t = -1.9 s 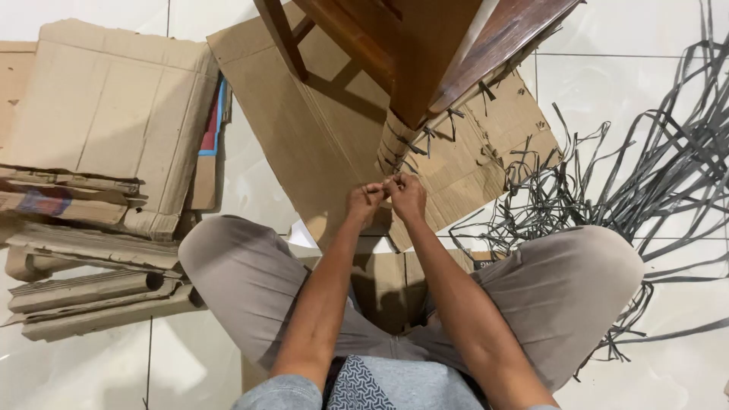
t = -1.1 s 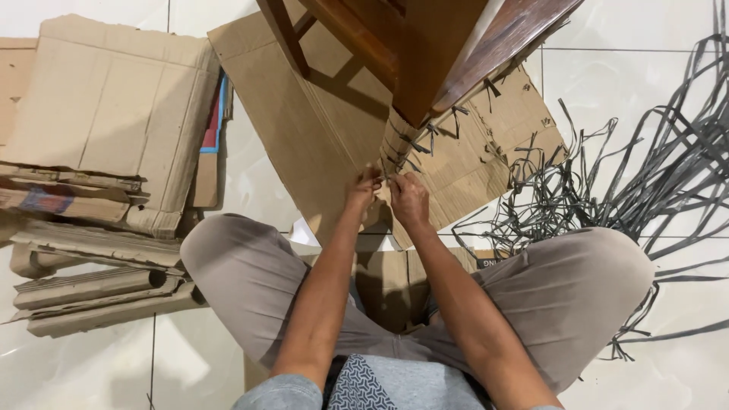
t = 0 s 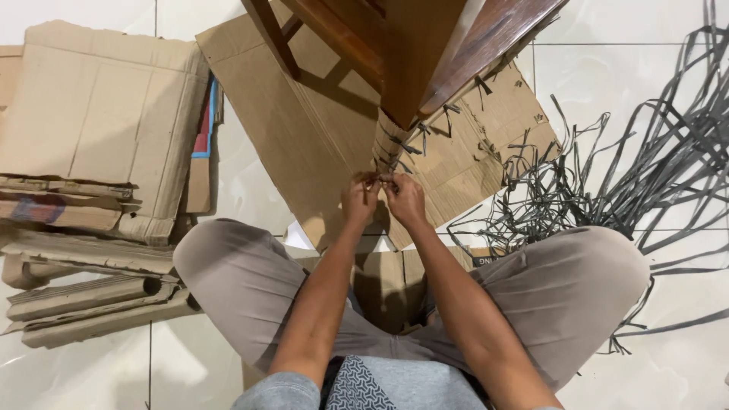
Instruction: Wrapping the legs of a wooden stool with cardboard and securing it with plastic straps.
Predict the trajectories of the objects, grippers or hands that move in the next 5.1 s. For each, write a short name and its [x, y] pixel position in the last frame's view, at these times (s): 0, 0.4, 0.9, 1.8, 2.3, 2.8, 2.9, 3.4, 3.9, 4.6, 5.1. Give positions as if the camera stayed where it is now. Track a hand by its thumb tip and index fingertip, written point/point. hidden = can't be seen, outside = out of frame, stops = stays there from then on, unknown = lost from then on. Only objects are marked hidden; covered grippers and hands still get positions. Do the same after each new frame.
left hand: [379, 178]/[374, 172] [361, 189]/[358, 167] [370, 173]/[363, 169] [383, 188]/[376, 185] [381, 192]/[382, 187] [376, 178]/[374, 183] [378, 178]/[372, 178] [379, 172]/[374, 174] [380, 172]/[375, 175] [381, 176]/[379, 181] [375, 177]/[372, 173]
right hand: [383, 187]/[389, 190] [399, 179]/[405, 175] [406, 178]/[408, 176] [385, 192]/[387, 191] [385, 179]/[389, 180] [388, 182]/[389, 184] [383, 181]/[386, 184] [383, 179]/[385, 179] [384, 180]/[385, 176] [383, 184]/[385, 180] [385, 183]/[392, 183]

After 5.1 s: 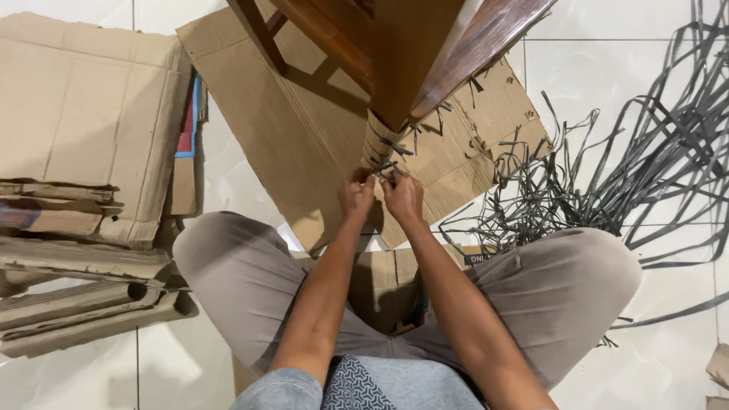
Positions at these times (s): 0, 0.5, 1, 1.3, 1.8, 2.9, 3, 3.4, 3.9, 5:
short black plastic strap: hidden hidden hidden hidden [445, 222] [439, 185] [433, 188] [420, 206] [421, 201] [441, 174]
left hand: [373, 175]/[370, 172] [370, 173]/[368, 173] [372, 175]/[370, 175] [382, 185]/[383, 195] [416, 204]/[418, 199] [440, 194]/[437, 196] [434, 191]/[431, 193] [420, 192]/[418, 194] [417, 198]/[416, 197] [353, 163]/[365, 167]
right hand: [383, 182]/[390, 182] [389, 181]/[388, 182] [396, 174]/[397, 170] [433, 167]/[427, 163] [457, 209]/[462, 205] [425, 217]/[426, 210] [423, 220]/[424, 214] [411, 232]/[412, 230] [424, 211]/[422, 214] [433, 184]/[433, 184]

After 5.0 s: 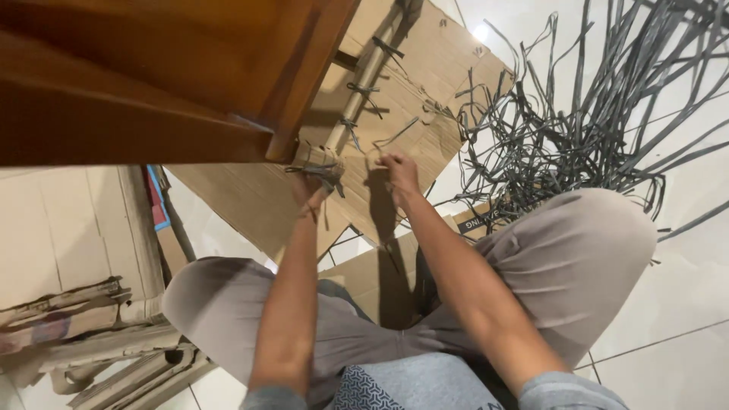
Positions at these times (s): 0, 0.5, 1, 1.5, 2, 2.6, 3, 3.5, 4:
short black plastic strap: [387, 142] [360, 144] [353, 155] [344, 178] [348, 174] [355, 178] [345, 173] [339, 177] [340, 177]
left hand: [301, 166]/[316, 164] [339, 151]/[343, 138] [306, 183]/[313, 190] [330, 178]/[329, 180] [340, 176]/[341, 177] [358, 171]/[359, 173] [342, 185]/[345, 183] [334, 182]/[340, 182] [332, 177]/[334, 180]
right hand: [383, 156]/[384, 156] [336, 155]/[337, 152] [353, 164]/[354, 160] [353, 184]/[357, 183] [350, 191]/[349, 190] [350, 204]/[348, 198] [340, 179]/[343, 175] [338, 176]/[342, 174] [338, 181]/[339, 180]

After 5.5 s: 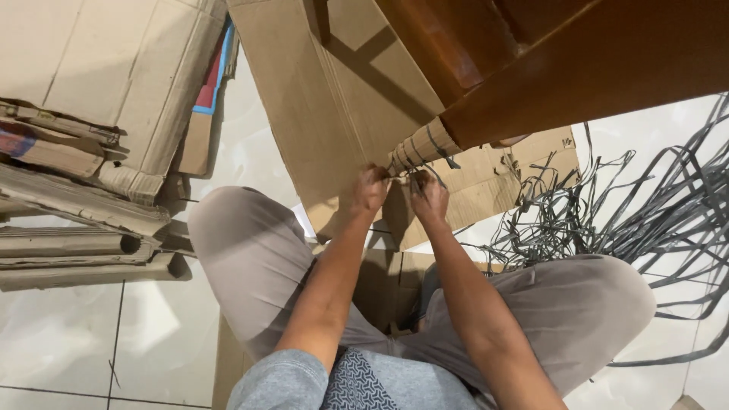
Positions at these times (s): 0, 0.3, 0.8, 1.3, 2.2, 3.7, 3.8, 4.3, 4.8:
left hand: [390, 181]/[386, 176] [386, 185]/[382, 167] [382, 177]/[383, 175] [390, 188]/[398, 183] [395, 173]/[396, 175] [395, 174]/[396, 169] [396, 180]/[398, 173] [397, 179]/[395, 177] [396, 166]/[388, 168]

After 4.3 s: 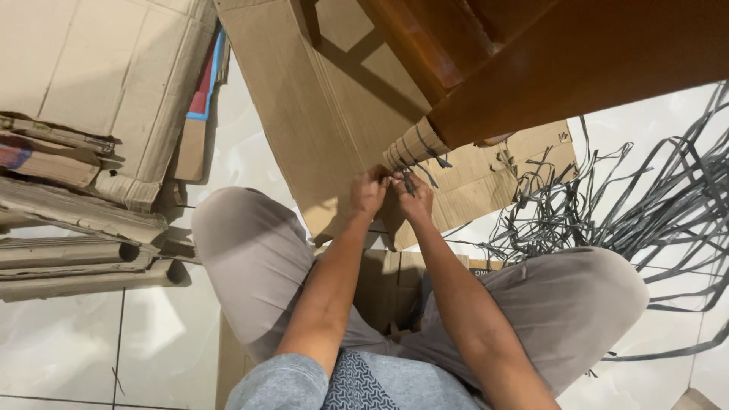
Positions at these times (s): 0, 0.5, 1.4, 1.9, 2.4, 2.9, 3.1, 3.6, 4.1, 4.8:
wooden stool: [496, 59] [496, 59] [496, 59] [496, 59] [496, 59] [471, 11] [480, 10] [466, 3] outside outside
short black plastic strap: [396, 178] [395, 175] [405, 172] [404, 177] [409, 236] stops
left hand: [387, 177]/[385, 176] [386, 164]/[378, 167] [378, 163]/[374, 167] [381, 175]/[382, 184] [339, 73]/[333, 58] [283, 34]/[280, 10] outside outside outside outside
right hand: [394, 180]/[394, 175] [405, 189]/[406, 183] [429, 169]/[427, 170] [448, 159]/[442, 158] [513, 113]/[525, 72] [432, 125]/[457, 99] [434, 135]/[456, 102] [437, 145]/[456, 114] [522, 87]/[549, 41] [615, 64]/[606, 29]

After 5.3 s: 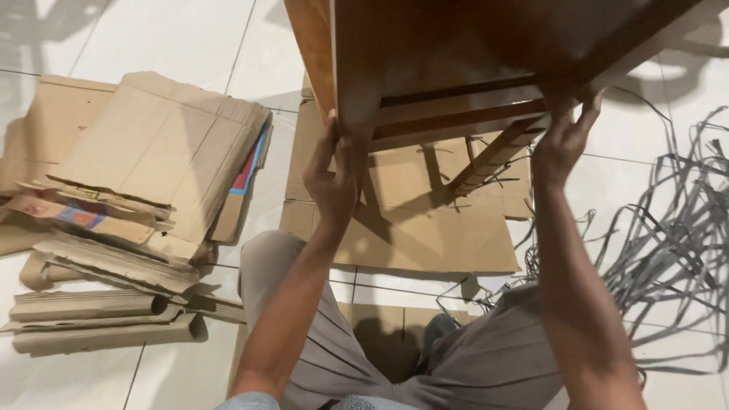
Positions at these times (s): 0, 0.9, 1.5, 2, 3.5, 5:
wooden stool: [439, 74] [443, 77] [453, 94] [437, 99] [437, 99] [442, 70]
large flat cardboard sheet: [399, 222] [399, 222] [399, 222] [452, 225] [457, 235] [475, 194]
left hand: [344, 137]/[330, 113] [378, 168]/[385, 155] [408, 186]/[417, 178] [405, 230]/[387, 214] [404, 296]/[418, 272] [412, 191]/[407, 168]
right hand: [565, 110]/[582, 88] [544, 95]/[599, 64] [535, 165]/[535, 155] [488, 263]/[492, 255] [543, 245]/[547, 250] [409, 170]/[458, 139]

